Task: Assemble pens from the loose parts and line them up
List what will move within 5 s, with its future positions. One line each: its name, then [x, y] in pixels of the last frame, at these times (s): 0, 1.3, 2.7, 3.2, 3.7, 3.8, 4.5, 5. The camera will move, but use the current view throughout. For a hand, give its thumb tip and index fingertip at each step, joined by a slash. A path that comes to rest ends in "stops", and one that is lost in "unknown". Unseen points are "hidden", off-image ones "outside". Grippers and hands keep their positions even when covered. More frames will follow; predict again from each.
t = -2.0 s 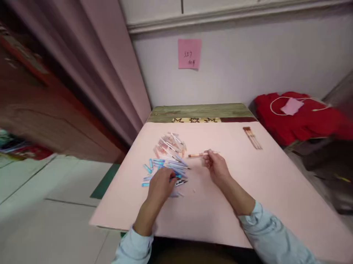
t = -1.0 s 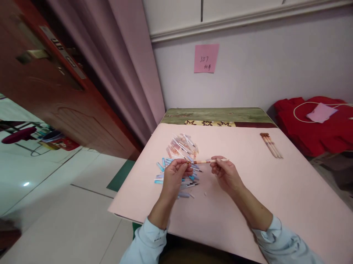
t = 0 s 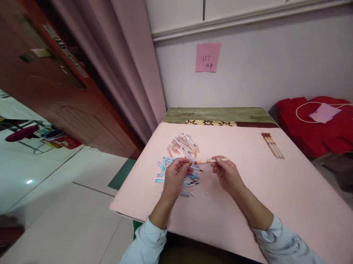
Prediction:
brown and cream pen: [210, 161] [206, 155] [274, 141] [274, 142] [280, 146] stops
left hand: [190, 163]/[189, 162] [196, 144]/[198, 141] unknown
right hand: [216, 158]/[214, 158] [208, 163]/[208, 162] [281, 147]/[281, 148] [281, 144]/[280, 147] [256, 142]/[250, 143] [241, 147]/[235, 148] [218, 160]/[216, 161] [218, 159]/[217, 161]

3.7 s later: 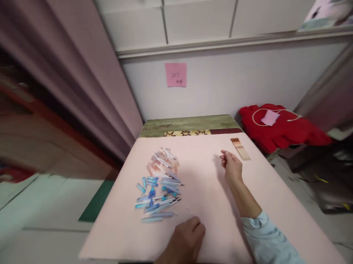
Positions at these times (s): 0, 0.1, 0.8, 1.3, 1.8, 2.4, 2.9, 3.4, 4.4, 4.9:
light blue pen barrel: [152, 220] [152, 220] [152, 220] [152, 220] [152, 220] [152, 220] [158, 220] [170, 196] [192, 173] [188, 176]
left hand: [201, 235]/[203, 239] [201, 236]/[203, 240] [203, 241]/[203, 245] [204, 241]/[203, 246] [154, 214]/[156, 211] [142, 214]/[142, 213] [150, 227]/[151, 225] [170, 200]/[167, 202] [174, 209]/[175, 208] [172, 191]/[173, 192]
right hand: [226, 152]/[222, 152] [214, 159]/[210, 159] [197, 173]/[196, 174] [197, 173]/[197, 174] [196, 175]/[196, 176] [196, 178]/[195, 178] [192, 183]/[191, 184] [185, 190]/[184, 189] [190, 182]/[191, 179] [189, 183]/[188, 180]

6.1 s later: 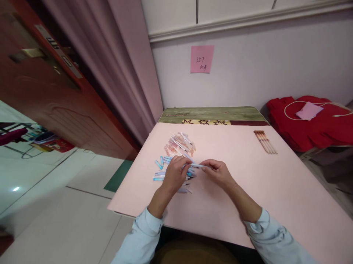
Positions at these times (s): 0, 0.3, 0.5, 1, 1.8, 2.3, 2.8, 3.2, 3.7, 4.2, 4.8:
light blue pen barrel: [199, 166] [198, 170] [201, 162] [209, 155] [211, 157] stops
left hand: [189, 164]/[193, 165] [192, 160]/[192, 145] [173, 152]/[172, 142] [159, 163]/[156, 158] [151, 170]/[151, 164] [150, 170]/[152, 165] [153, 169]/[155, 164] [169, 165]/[169, 167] [177, 166]/[176, 167] [182, 170]/[188, 170] [150, 168]/[148, 167]
right hand: [202, 168]/[200, 167] [199, 173]/[198, 171] [202, 168]/[201, 166] [210, 158]/[208, 156] [218, 161]/[215, 159] [215, 160]/[213, 157] stops

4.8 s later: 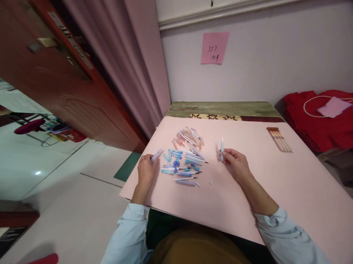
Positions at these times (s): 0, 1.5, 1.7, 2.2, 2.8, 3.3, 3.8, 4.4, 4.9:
blue pen grip section: hidden hidden hidden hidden hidden hidden [189, 161] [214, 157] [217, 157]
left hand: [158, 159]/[156, 159] [156, 161]/[153, 157] [160, 160]/[159, 157] [159, 161]/[159, 160] [164, 165]/[165, 165] [180, 175]/[183, 173] [184, 166]/[185, 165] [186, 160]/[187, 159] [181, 167]/[183, 168]
right hand: [222, 153]/[221, 153] [220, 156]/[216, 155] [220, 157]/[216, 156] [229, 157]/[225, 155] [227, 155]/[226, 154] [226, 155]/[224, 155] [211, 163]/[209, 162] [214, 158]/[211, 158] [217, 156]/[215, 157]

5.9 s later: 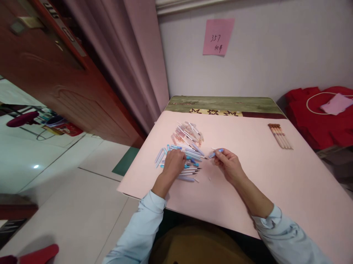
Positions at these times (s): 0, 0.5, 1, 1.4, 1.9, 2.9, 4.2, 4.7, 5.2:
blue pen grip section: [217, 153] [217, 153] [216, 153] [215, 153] [215, 153] [212, 156] [216, 154] [217, 153] [210, 155]
small clear pen tip: hidden hidden hidden hidden hidden hidden [206, 158] [205, 157] [193, 150]
left hand: [182, 160]/[185, 162] [177, 158]/[181, 159] [175, 157]/[179, 158] [179, 160]/[183, 162] [182, 162]/[184, 165] [185, 161]/[186, 163] [208, 160]/[204, 157] [208, 157]/[203, 155] [193, 150]/[190, 151]
right hand: [216, 152]/[215, 154] [216, 152]/[214, 154] [216, 152]/[215, 153] [216, 153]/[213, 150] [215, 153]/[215, 147] [214, 160]/[209, 157] [210, 158]/[210, 161] [211, 156]/[211, 160] [207, 161]/[210, 157]

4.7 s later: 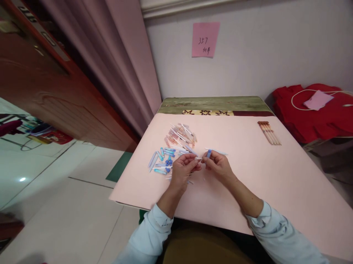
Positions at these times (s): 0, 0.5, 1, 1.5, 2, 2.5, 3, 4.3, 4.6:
blue pen grip section: [209, 154] [203, 156] [197, 160] [201, 154] [208, 152] [206, 155] [206, 157] [203, 162] [201, 169]
small clear pen tip: [197, 158] [185, 153] [185, 154] [188, 155] [205, 162] [205, 164] [204, 163] hidden hidden
left hand: [200, 159]/[196, 157] [185, 153]/[183, 154] [185, 153]/[184, 153] [188, 156]/[186, 155] [208, 166]/[201, 163] [208, 165]/[200, 162] [206, 162]/[200, 159] [200, 162]/[198, 171] [194, 160]/[196, 164]
right hand: [203, 158]/[204, 161] [200, 162]/[203, 158] [200, 163]/[201, 163] [203, 157]/[201, 155] [208, 153]/[207, 153] [206, 156]/[205, 159] [205, 158]/[205, 161] [201, 161]/[202, 165] [200, 167]/[199, 172]

